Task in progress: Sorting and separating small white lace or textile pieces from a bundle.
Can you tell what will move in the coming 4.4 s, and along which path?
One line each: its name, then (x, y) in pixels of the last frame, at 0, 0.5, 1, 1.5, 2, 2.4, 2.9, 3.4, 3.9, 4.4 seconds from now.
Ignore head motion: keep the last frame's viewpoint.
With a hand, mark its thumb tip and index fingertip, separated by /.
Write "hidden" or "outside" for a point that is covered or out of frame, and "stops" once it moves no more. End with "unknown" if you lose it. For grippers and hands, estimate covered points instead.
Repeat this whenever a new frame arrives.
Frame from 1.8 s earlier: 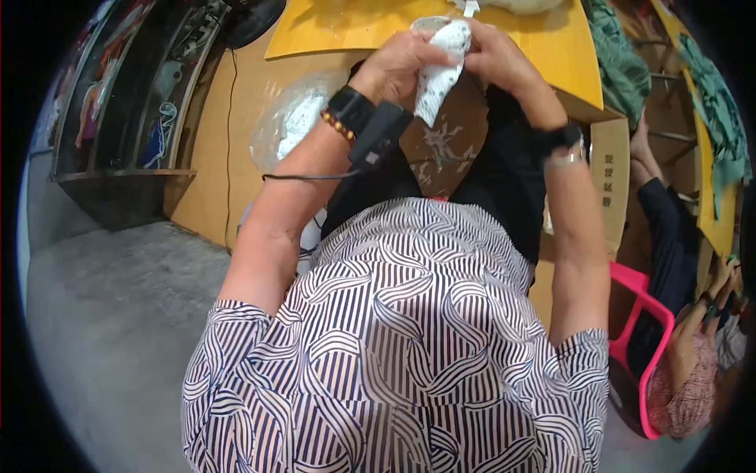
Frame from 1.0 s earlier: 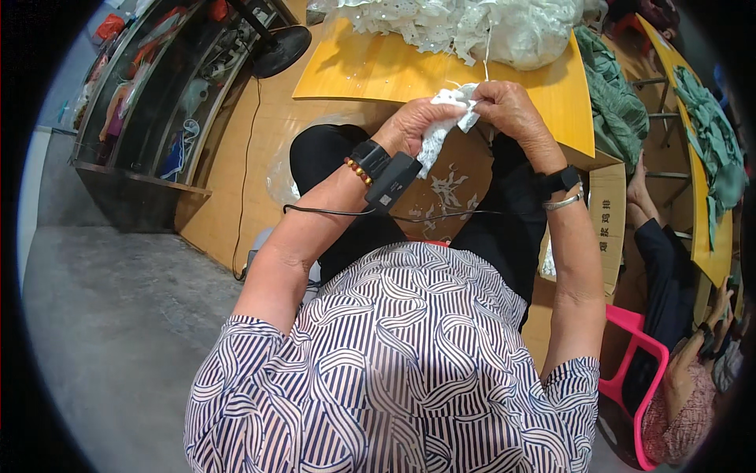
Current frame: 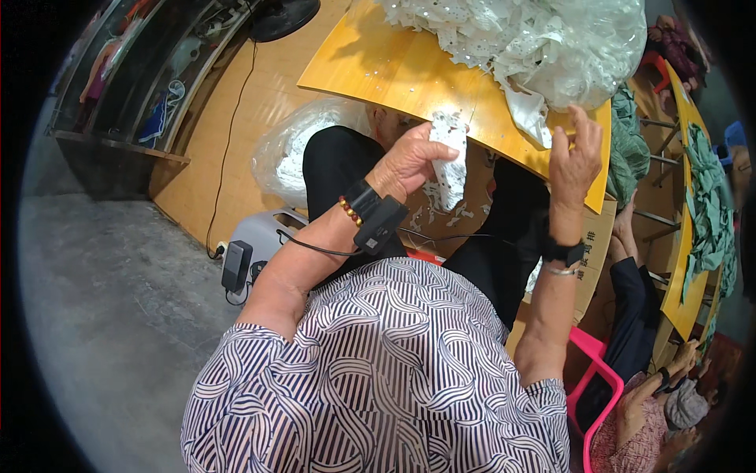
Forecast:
white dotted fabric piece: (449, 163) (456, 175) (456, 179) (456, 194) (454, 196) (451, 201) (447, 208) (450, 164) (452, 166) (450, 181)
small white fabric scrap: hidden hidden hidden hidden (515, 163) (494, 168) (477, 159) (593, 232) hidden hidden
left hand: (453, 151)/(463, 127) (458, 165)/(467, 138) (456, 165)/(468, 148) (473, 183)/(480, 178) (475, 181)/(481, 176) (475, 181)/(483, 188) (477, 190)/(482, 198) (436, 115)/(466, 121) (436, 115)/(463, 122) (448, 181)/(458, 165)
right hand: (554, 130)/(558, 109) (481, 165)/(482, 153) (481, 174)/(480, 156) (487, 166)/(480, 162) (517, 163)/(513, 162) (499, 172)/(495, 168) (483, 168)/(480, 171) (595, 236)/(611, 224) (479, 184)/(475, 173) (485, 175)/(480, 173)

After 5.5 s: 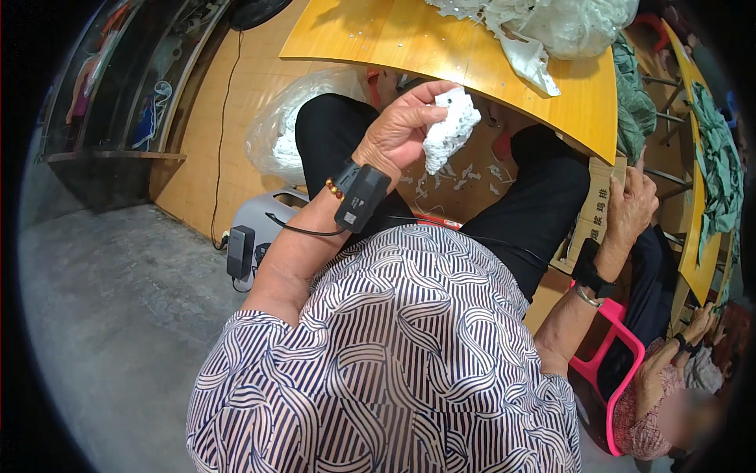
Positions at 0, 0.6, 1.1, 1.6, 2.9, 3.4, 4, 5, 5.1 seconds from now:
white dotted fabric piece: (450, 128) (490, 156) (477, 121) (485, 131) (279, 100) hidden hidden hidden hidden
white dotted fabric piece: (530, 65) (530, 65) (530, 65) (530, 65) (530, 65) (530, 65) (534, 61) (509, 114) (502, 125)
left hand: (445, 111)/(458, 87) (465, 160)/(479, 127) (433, 119)/(432, 79) (421, 130)/(428, 113) (268, 106)/(272, 93) (303, 162)/(314, 162) (287, 103)/(297, 91) (463, 75)/(478, 88) (485, 77)/(506, 100)
right hand: (619, 174)/(631, 167) (515, 138)/(511, 132) (522, 114)/(517, 103) (515, 109)/(505, 99) (495, 120)/(489, 116) (560, 101)/(557, 97) (543, 71)/(547, 74) (540, 107)/(537, 100) (538, 114)/(534, 105)

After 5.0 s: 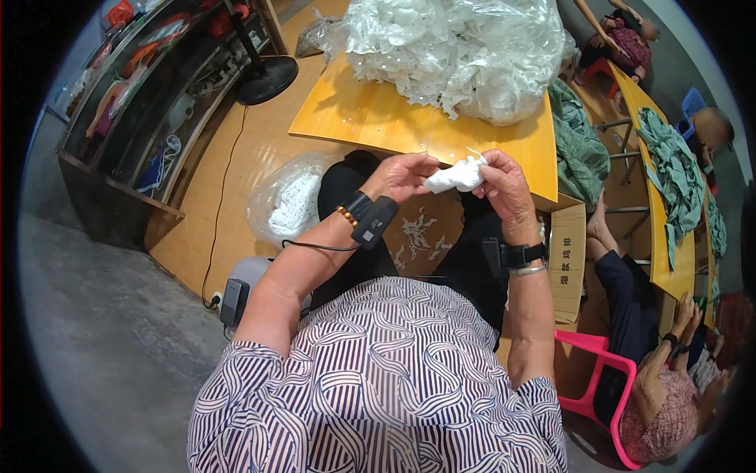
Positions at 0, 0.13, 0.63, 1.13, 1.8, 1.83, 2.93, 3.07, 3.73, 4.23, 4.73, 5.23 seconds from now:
white dotted fabric piece: (457, 176) (452, 185) (447, 180) (448, 170) (427, 182) (426, 182) (423, 191) (420, 187) (412, 176) (432, 166) (429, 194) (452, 177)
left hand: (424, 152)/(437, 162) (442, 152)/(461, 170) (446, 158)/(448, 158) (422, 178)/(423, 173) (433, 181)/(438, 177) (433, 182)/(435, 176) (427, 188)/(430, 177) (425, 184)/(429, 166) (391, 165)/(393, 155) (387, 174)/(393, 169) (411, 190)/(426, 195) (435, 191)/(448, 178)
right hand: (483, 167)/(481, 162) (481, 172)/(478, 167) (469, 182)/(469, 180) (469, 164)/(468, 162) (445, 180)/(441, 180) (445, 181)/(441, 182) (468, 174)/(465, 175) (463, 182)/(458, 179) (438, 199)/(434, 202) (447, 183)/(445, 185) (414, 220)/(418, 215) (422, 229)/(427, 227)

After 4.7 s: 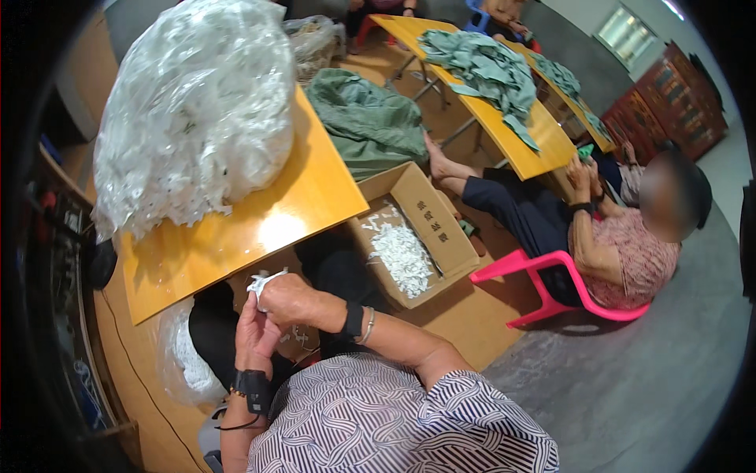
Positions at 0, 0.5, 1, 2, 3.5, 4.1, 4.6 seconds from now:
white dotted fabric piece: (262, 287) (261, 269) (249, 266) (275, 291) (269, 288) (259, 312) (265, 317)
left hand: (250, 292)/(266, 283) (261, 287)/(265, 264) (249, 279)/(251, 262) (257, 287)/(269, 282) (245, 291)/(251, 289) (230, 289)/(239, 283) (239, 299)/(246, 293)
right hand: (272, 312)/(272, 305) (281, 319)/(284, 313) (375, 242)/(374, 242) (290, 274)/(284, 268) (288, 267)/(277, 245) (271, 287)/(266, 282) (272, 274)/(266, 273)

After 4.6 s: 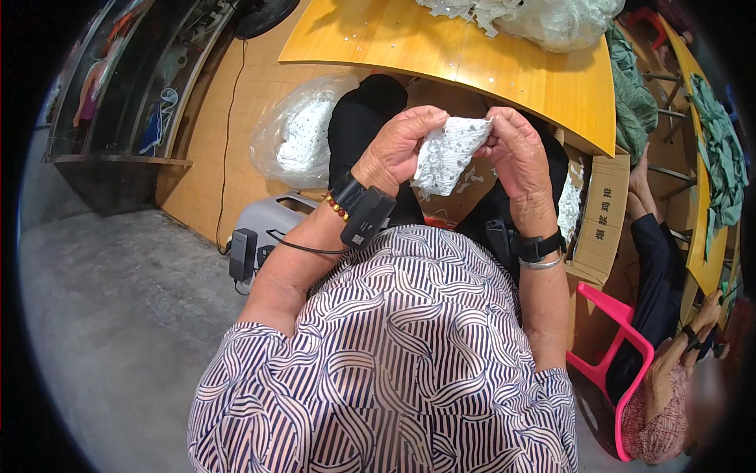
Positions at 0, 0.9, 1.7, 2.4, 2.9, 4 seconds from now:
white dotted fabric piece: (449, 153) (450, 146) (431, 124) (437, 154) (400, 117) hidden
left hand: (437, 114)/(448, 116) (466, 148)/(474, 127) (433, 102)/(440, 90) (447, 175)/(452, 160) (400, 102)/(409, 103) (297, 150)/(302, 153)
right hand: (497, 123)/(490, 116) (485, 95)/(469, 94) (457, 167)/(451, 164) (451, 161)/(447, 167) (525, 153)/(526, 159) (570, 117)/(574, 103)

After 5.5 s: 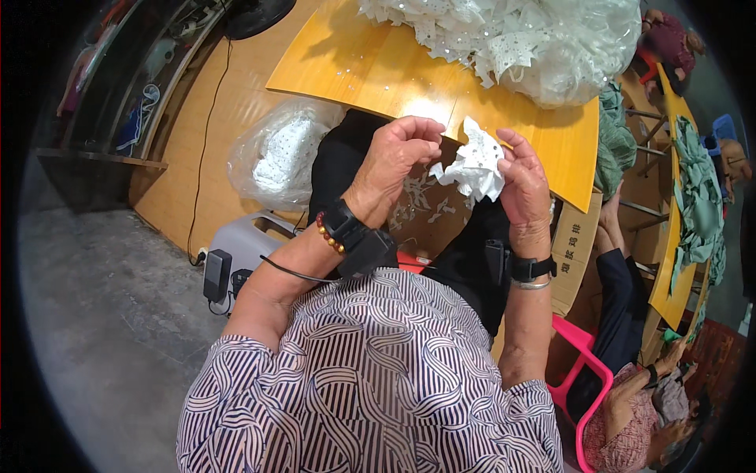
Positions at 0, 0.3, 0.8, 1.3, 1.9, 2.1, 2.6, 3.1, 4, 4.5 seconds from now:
white dotted fabric piece: (475, 163) (468, 182) (458, 205) (432, 182) (423, 206) (429, 212) (416, 222) (417, 221) (423, 220) (417, 224)
left hand: (434, 143)/(439, 131) (441, 174)/(452, 149) (439, 189)/(455, 175) (423, 148)/(424, 150) (406, 193)/(426, 154) (435, 220)/(447, 173) (442, 188)/(448, 188) (434, 175)/(440, 176) (439, 179)/(445, 178) (437, 191)/(442, 188)
right hand: (502, 162)/(498, 132) (491, 163)/(476, 133) (475, 177)/(457, 150) (452, 193)/(444, 169) (448, 192)/(444, 197) (435, 191)/(440, 201) (453, 178)/(442, 175) (480, 179)/(472, 169) (457, 204)/(452, 201) (473, 194)/(466, 195)

